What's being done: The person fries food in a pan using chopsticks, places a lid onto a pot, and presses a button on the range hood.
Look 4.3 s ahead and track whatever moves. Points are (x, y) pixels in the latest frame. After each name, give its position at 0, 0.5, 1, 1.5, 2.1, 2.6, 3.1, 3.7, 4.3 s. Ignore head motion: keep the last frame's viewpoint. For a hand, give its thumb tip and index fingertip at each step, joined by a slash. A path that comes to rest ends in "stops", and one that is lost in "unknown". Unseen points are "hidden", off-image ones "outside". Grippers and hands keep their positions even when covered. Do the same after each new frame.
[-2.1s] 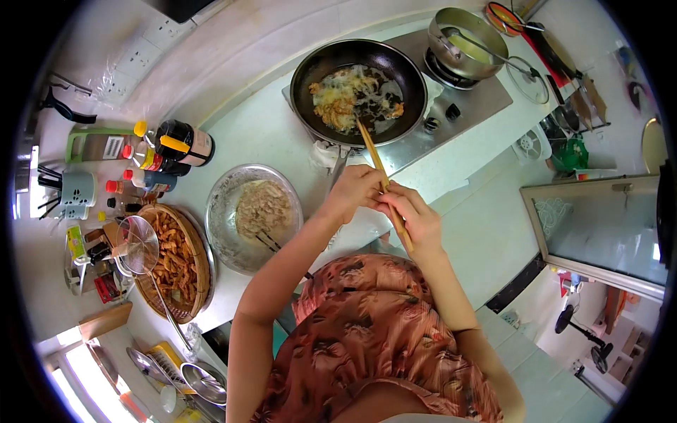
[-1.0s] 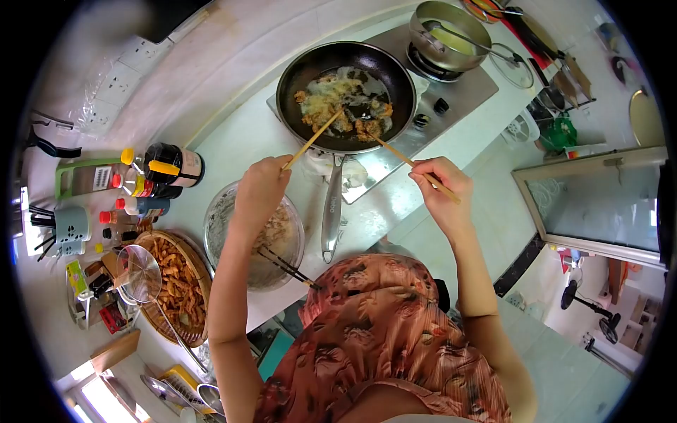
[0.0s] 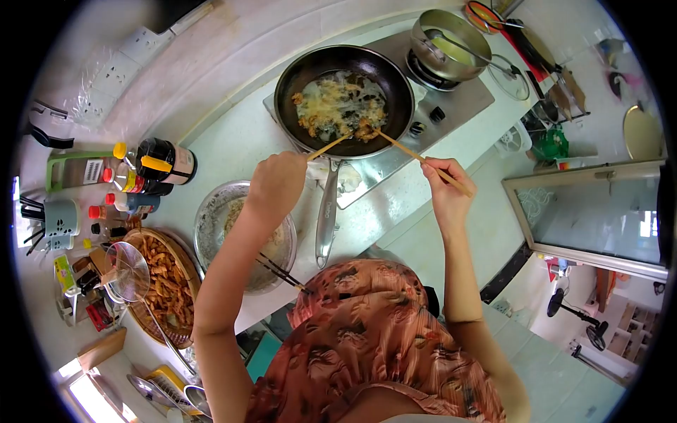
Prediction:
wooden chopstick: (311, 158) (310, 156) (302, 164) (300, 154) (322, 158) (317, 157) (305, 156) (342, 158) (336, 161)
wooden chopstick: (423, 162) (416, 150) (404, 159) (400, 174) (410, 151) (412, 165) (417, 162) (418, 157) (427, 151)
left hand: (293, 168)/(294, 170) (290, 169)/(295, 168) (282, 182)/(290, 173) (285, 177)/(285, 172) (300, 182)/(306, 166) (300, 178)/(302, 170) (286, 176)/(289, 173) (325, 183)/(326, 171) (317, 184)/(318, 179)
right hand: (425, 165)/(429, 164) (420, 151)/(423, 152) (410, 164)/(413, 163) (403, 179)/(407, 176) (408, 152)/(412, 151) (413, 168)/(417, 165) (419, 163)/(423, 163) (419, 155)/(423, 154) (430, 148)/(435, 146)

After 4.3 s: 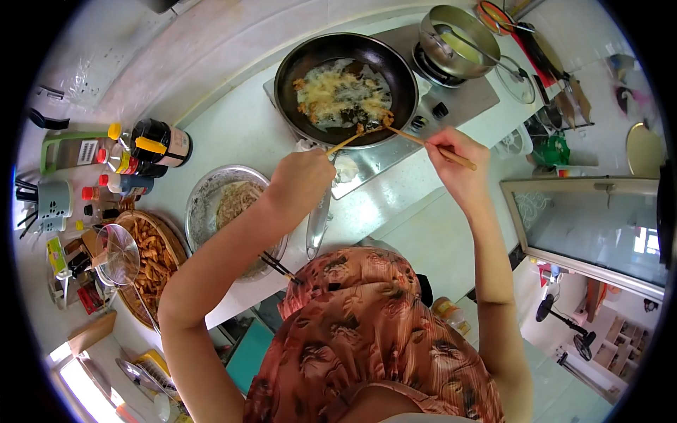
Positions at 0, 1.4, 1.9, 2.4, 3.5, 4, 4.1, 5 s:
wooden chopstick: (333, 150) (318, 146) (307, 144) (297, 141) (380, 160) (375, 112) (373, 114) (380, 100)
wooden chopstick: (428, 146) (414, 158) (424, 146) (429, 129) (391, 170) (377, 107) (374, 107) (381, 93)
left hand: (312, 173)/(314, 167) (299, 163)/(300, 164) (283, 155)/(283, 155) (275, 150)/(277, 148) (389, 180)/(388, 164) (317, 227)/(304, 205) (321, 231)/(306, 208) (328, 231)/(311, 203)
right hand: (432, 144)/(437, 142) (413, 162)/(417, 161) (430, 147)/(434, 145) (432, 133)/(436, 130) (404, 204)/(395, 194) (377, 110)/(381, 103) (372, 108)/(377, 100) (379, 88)/(378, 86)

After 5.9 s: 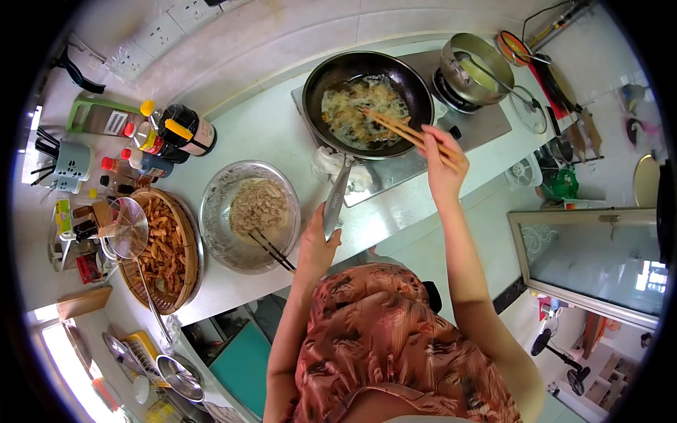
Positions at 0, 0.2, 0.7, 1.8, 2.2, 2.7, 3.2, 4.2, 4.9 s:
wooden chopstick: (411, 140) (420, 163) (387, 162) (447, 167) (436, 145) (449, 137) (445, 137) (419, 114) (387, 113)
wooden chopstick: (416, 134) (424, 157) (390, 157) (452, 165) (440, 134) (452, 133) (447, 130) (420, 108) (390, 109)
right hand: (429, 135)/(425, 128) (443, 160)/(438, 155) (393, 158)/(392, 153) (454, 172)/(456, 172) (443, 133)/(443, 136) (482, 132)/(474, 134) (471, 130)/(463, 133) (451, 108)/(445, 107) (414, 102)/(407, 103)

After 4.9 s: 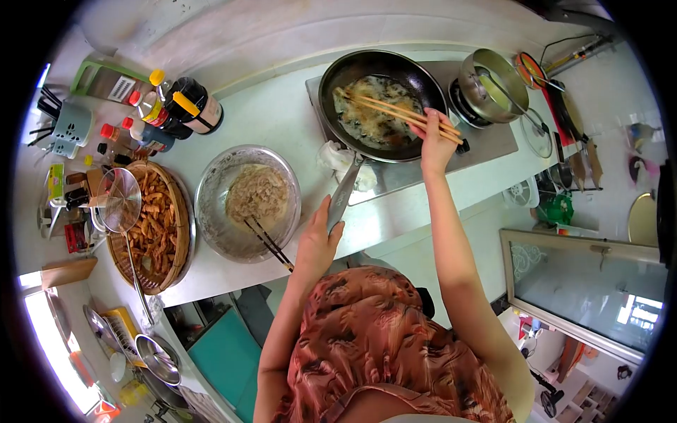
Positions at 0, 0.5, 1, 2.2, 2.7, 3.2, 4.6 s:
wooden chopstick: (404, 117) (425, 125) (423, 139) (425, 152) (408, 151) (389, 148) (423, 106)
wooden chopstick: (407, 113) (428, 121) (427, 133) (430, 145) (415, 141) (395, 142) (427, 103)
right hand: (433, 111)/(425, 110) (469, 131)/(464, 129) (439, 130)/(434, 126) (450, 146)/(445, 140) (427, 145)/(423, 137) (391, 138)/(390, 132) (424, 103)/(425, 99)

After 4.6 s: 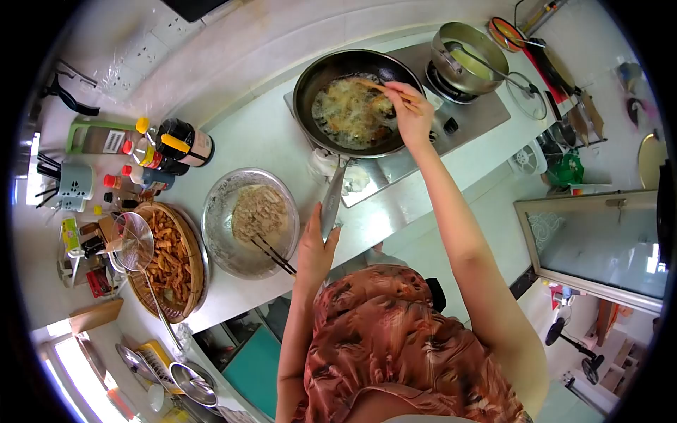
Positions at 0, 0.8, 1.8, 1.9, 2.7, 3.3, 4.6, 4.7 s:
wooden chopstick: (390, 95) (421, 124) (412, 150) (407, 153) (414, 187) (426, 177) (459, 126) (462, 123)
wooden chopstick: (394, 91) (425, 115) (415, 147) (410, 150) (417, 186) (431, 175) (460, 124) (463, 121)
left hand: (337, 230)/(316, 203) (337, 229)/(318, 205) (337, 231)/(317, 207) (338, 232)/(317, 206) (399, 218)/(404, 210) (420, 193)/(430, 193) (463, 123)/(459, 120) (467, 122)/(464, 119)
right hand: (390, 92)/(391, 88) (432, 119)/(430, 113) (414, 153)/(414, 147) (412, 157)/(413, 151) (414, 213)/(415, 200) (448, 222)/(450, 192) (530, 95)/(528, 84) (531, 93)/(529, 83)

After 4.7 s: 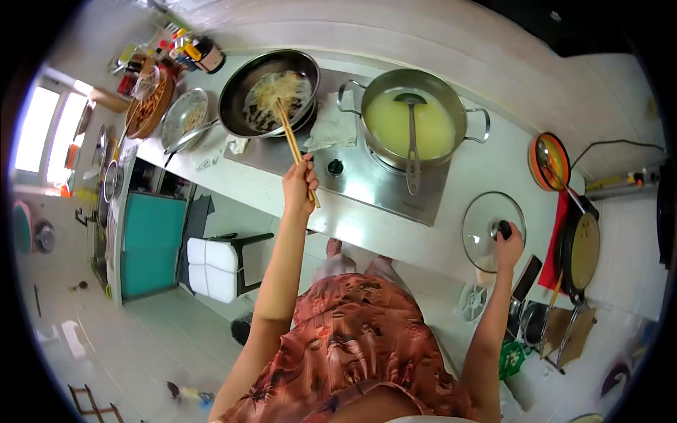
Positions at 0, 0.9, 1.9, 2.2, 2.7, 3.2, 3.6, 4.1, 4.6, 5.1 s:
wooden chopstick: (296, 155) (273, 139) (236, 90) (242, 101) (256, 138) (258, 159) (232, 136) (209, 140) (209, 156) (182, 151)
wooden chopstick: (300, 154) (277, 138) (241, 87) (246, 99) (260, 135) (260, 157) (233, 133) (210, 139) (210, 156) (183, 151)
glass pot lid with black knob: (494, 231) (417, 113) stops
left hand: (302, 158)/(309, 156) (279, 143)/(286, 145) (243, 93)/(252, 83) (248, 107)/(257, 97) (255, 133)/(266, 127) (267, 157)/(277, 157) (232, 151)/(244, 149) (208, 170)/(212, 174) (206, 172)/(212, 171) (166, 163)/(171, 160)
right hand: (501, 233)/(511, 222) (419, 105)/(426, 87) unknown

